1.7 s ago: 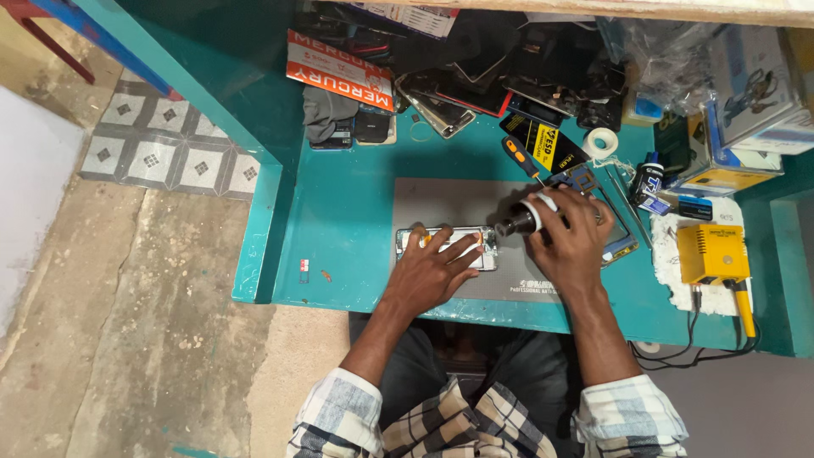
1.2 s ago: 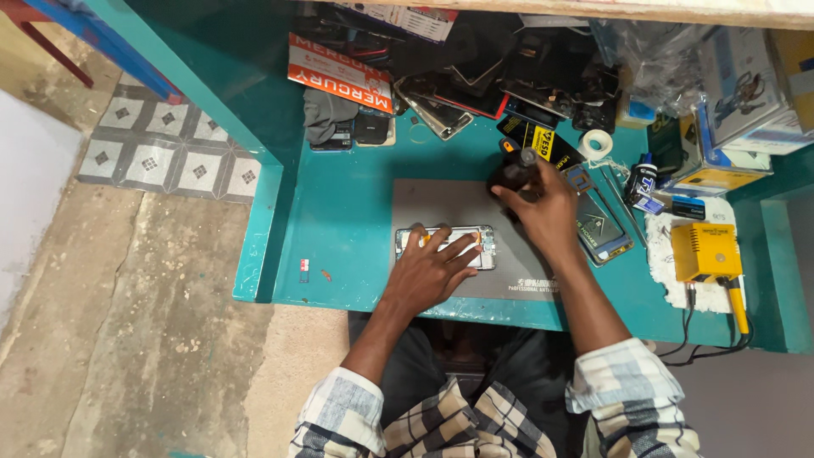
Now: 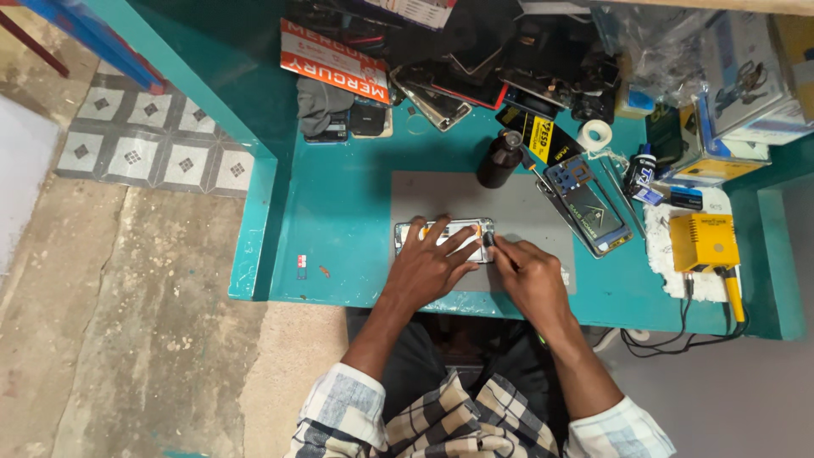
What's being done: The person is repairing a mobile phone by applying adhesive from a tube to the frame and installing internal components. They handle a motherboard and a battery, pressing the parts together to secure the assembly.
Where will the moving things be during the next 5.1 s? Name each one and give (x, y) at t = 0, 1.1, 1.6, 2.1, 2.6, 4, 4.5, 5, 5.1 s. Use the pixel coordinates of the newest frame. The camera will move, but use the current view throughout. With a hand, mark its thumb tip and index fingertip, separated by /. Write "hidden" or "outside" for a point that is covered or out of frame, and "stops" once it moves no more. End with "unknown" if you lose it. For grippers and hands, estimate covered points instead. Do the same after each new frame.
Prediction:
opened smartphone with exposed battery: (444, 240) (446, 245) (452, 238) (475, 287) (465, 301) (447, 288) (460, 273) (451, 256) (444, 254)
green and black toothbrush: (519, 282) (527, 279) (531, 288) (529, 296) (520, 306) (505, 233) (517, 218) (529, 204) (535, 205)
left hand: (477, 267)/(476, 242) (483, 252)/(474, 230) (476, 253)/(469, 208) (493, 261)/(472, 244) (464, 270)/(460, 258) (450, 260)/(437, 246) (465, 245)/(455, 227) (458, 224)/(449, 208) (451, 222)/(440, 206)
right hand: (494, 250)/(497, 233) (507, 253)/(512, 232) (492, 258)/(505, 255) (503, 261)/(497, 256) (493, 273)/(487, 267) (461, 251)/(469, 238) (467, 240)/(475, 222) (472, 216)/(482, 200) (482, 214)/(492, 200)

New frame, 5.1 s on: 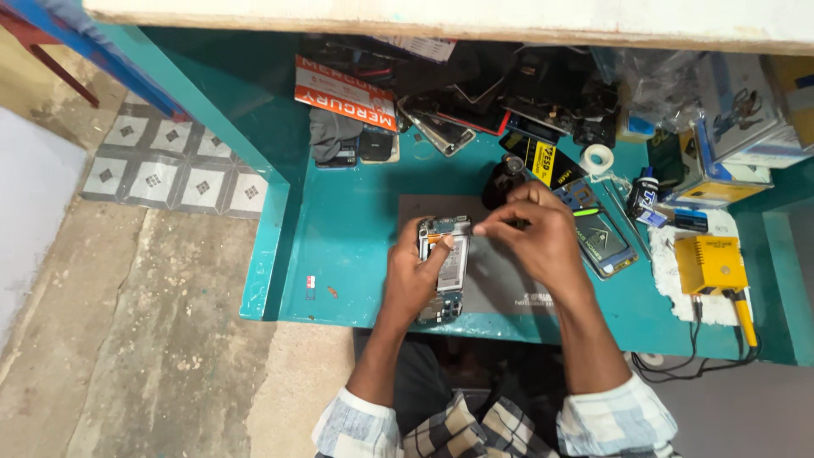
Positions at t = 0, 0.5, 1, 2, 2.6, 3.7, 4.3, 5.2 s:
opened smartphone with exposed battery: (443, 270) (437, 201) (443, 242) (457, 248) (459, 274) (462, 295) (447, 302) (460, 303)
green and black toothbrush: (532, 221) (521, 184) (527, 233) (524, 217) (521, 240) (529, 255) stops
left hand: (450, 238)/(439, 222) (442, 169)/(435, 161) (449, 214)/(441, 195) (465, 217)/(457, 204) (467, 242)/(459, 226) (472, 262)/(464, 252) (455, 266)/(446, 251) (469, 276)/(460, 256)
right hand: (480, 231)/(489, 216) (464, 181)/(489, 162) (487, 229)/(498, 214) (484, 216)/(495, 199) (469, 237)/(479, 224) (476, 257)/(484, 243) (486, 262)/(493, 249) (479, 267)/(484, 251)

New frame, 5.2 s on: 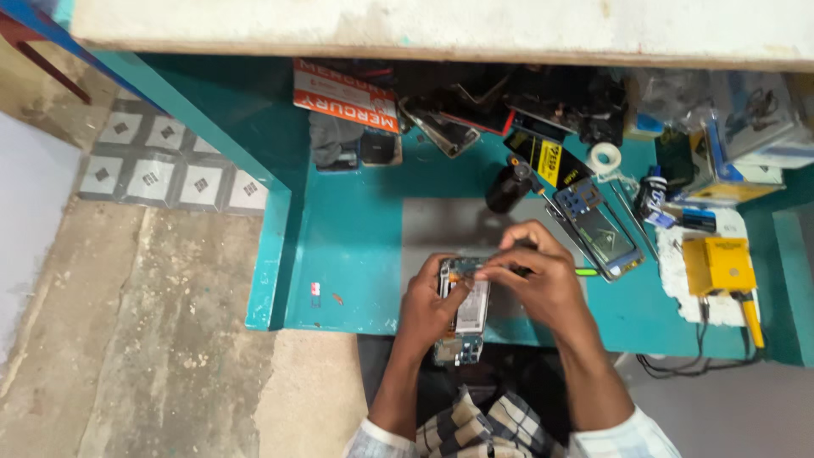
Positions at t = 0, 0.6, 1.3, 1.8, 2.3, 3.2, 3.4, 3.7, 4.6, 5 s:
dark brown bottle with white label: (509, 187) (509, 187) (499, 216) (509, 234) (511, 238) (511, 237) (511, 237) (511, 238) (518, 207) (496, 176)
green and black toothbrush: (530, 270) (546, 251) hidden hidden hidden hidden hidden hidden hidden hidden
left hand: (470, 283)/(460, 262) (454, 270)/(446, 254) (459, 279)/(451, 263) stops
right hand: (480, 276)/(485, 261) (521, 235)/(531, 226) (497, 228)/(499, 194) (515, 240)/(495, 227) (502, 241)/(490, 237) (497, 246)/(487, 238) (496, 246)/(486, 238) (498, 246)/(485, 240) (495, 219)/(524, 179) (477, 191)/(513, 144)

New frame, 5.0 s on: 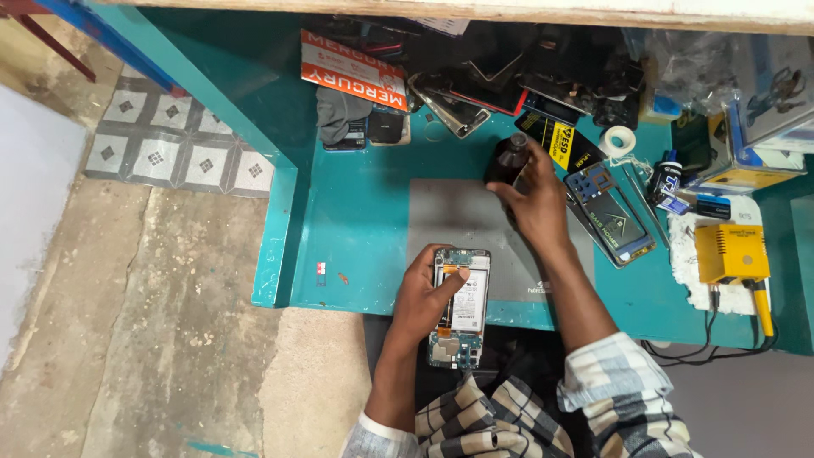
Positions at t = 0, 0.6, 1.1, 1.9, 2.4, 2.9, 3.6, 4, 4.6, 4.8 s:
green and black toothbrush: hidden (543, 244) (541, 260) (540, 265) (531, 262) (550, 256) (527, 261) (545, 259) (527, 262) (533, 266)
right hand: (486, 177)/(525, 129) (515, 230)/(523, 223) (507, 256)/(503, 252) (493, 265)/(505, 259) (474, 269)/(484, 257) (495, 261)/(504, 249) (483, 269)/(486, 255) (498, 259)/(498, 250) (482, 259)/(487, 247) (486, 262)/(489, 250)

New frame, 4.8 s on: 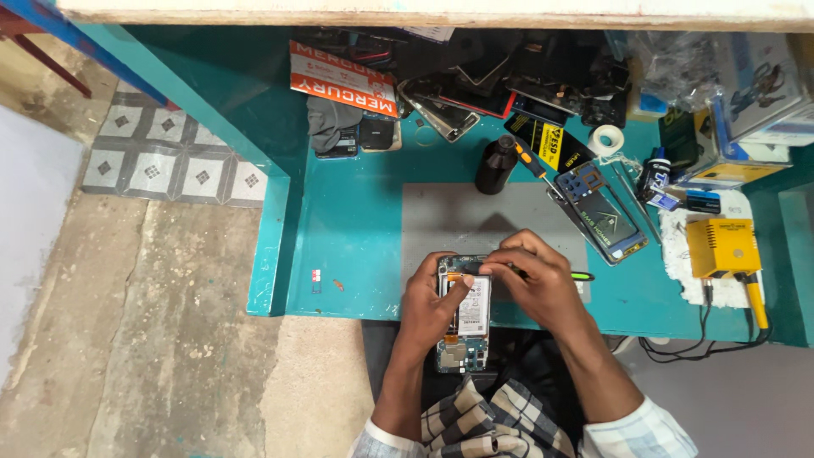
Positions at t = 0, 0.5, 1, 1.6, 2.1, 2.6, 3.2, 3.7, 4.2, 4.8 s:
opened smartphone with exposed battery: (463, 313) (464, 313) (466, 312) (467, 314) (461, 309) (463, 308) (456, 298) stops
dark brown bottle with white label: (495, 167) (495, 167) (495, 167) (495, 167) (495, 167) (495, 167) (496, 164) (513, 226) (522, 251) (522, 253)
green and black toothbrush: (529, 272) (526, 269) (534, 272) (519, 269) (547, 262) (544, 235) (551, 224) stops
right hand: (484, 269)/(486, 257) (481, 271)/(484, 260) (494, 270)/(498, 257) (482, 272)/(486, 260) (515, 260)/(517, 254) (526, 228)/(529, 212) (472, 185)/(517, 134) (512, 247)/(509, 213) (522, 261)/(502, 244) (523, 264)/(496, 251)

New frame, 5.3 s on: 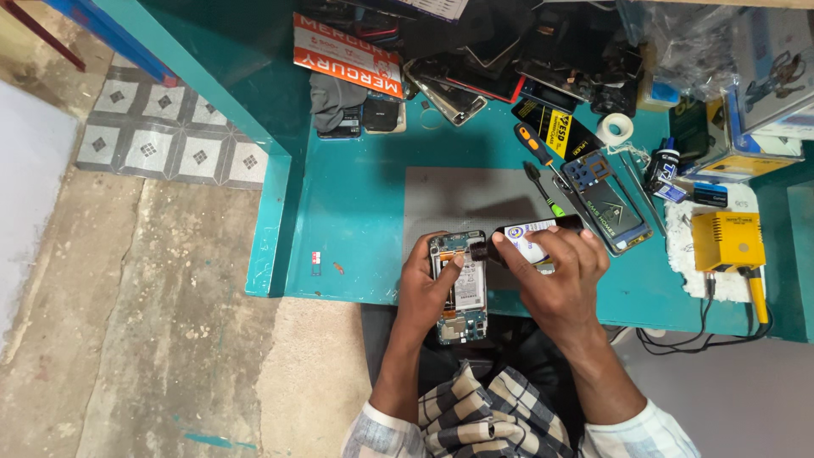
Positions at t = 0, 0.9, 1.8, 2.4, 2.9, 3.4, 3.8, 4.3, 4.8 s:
dark brown bottle with white label: (528, 240) (527, 240) (527, 240) (499, 170) stops
green and black toothbrush: (557, 210) (557, 210) (557, 210) (557, 210) (562, 214) (556, 262) (530, 269) (518, 256) (530, 252)
right hand: (523, 255)/(498, 239) (522, 252)/(496, 238) (523, 252)/(497, 236) (479, 185)/(510, 140) (530, 192)/(535, 181) (524, 251)/(520, 234) (497, 266)/(484, 241) (479, 258)/(472, 239) (494, 252)/(480, 238)

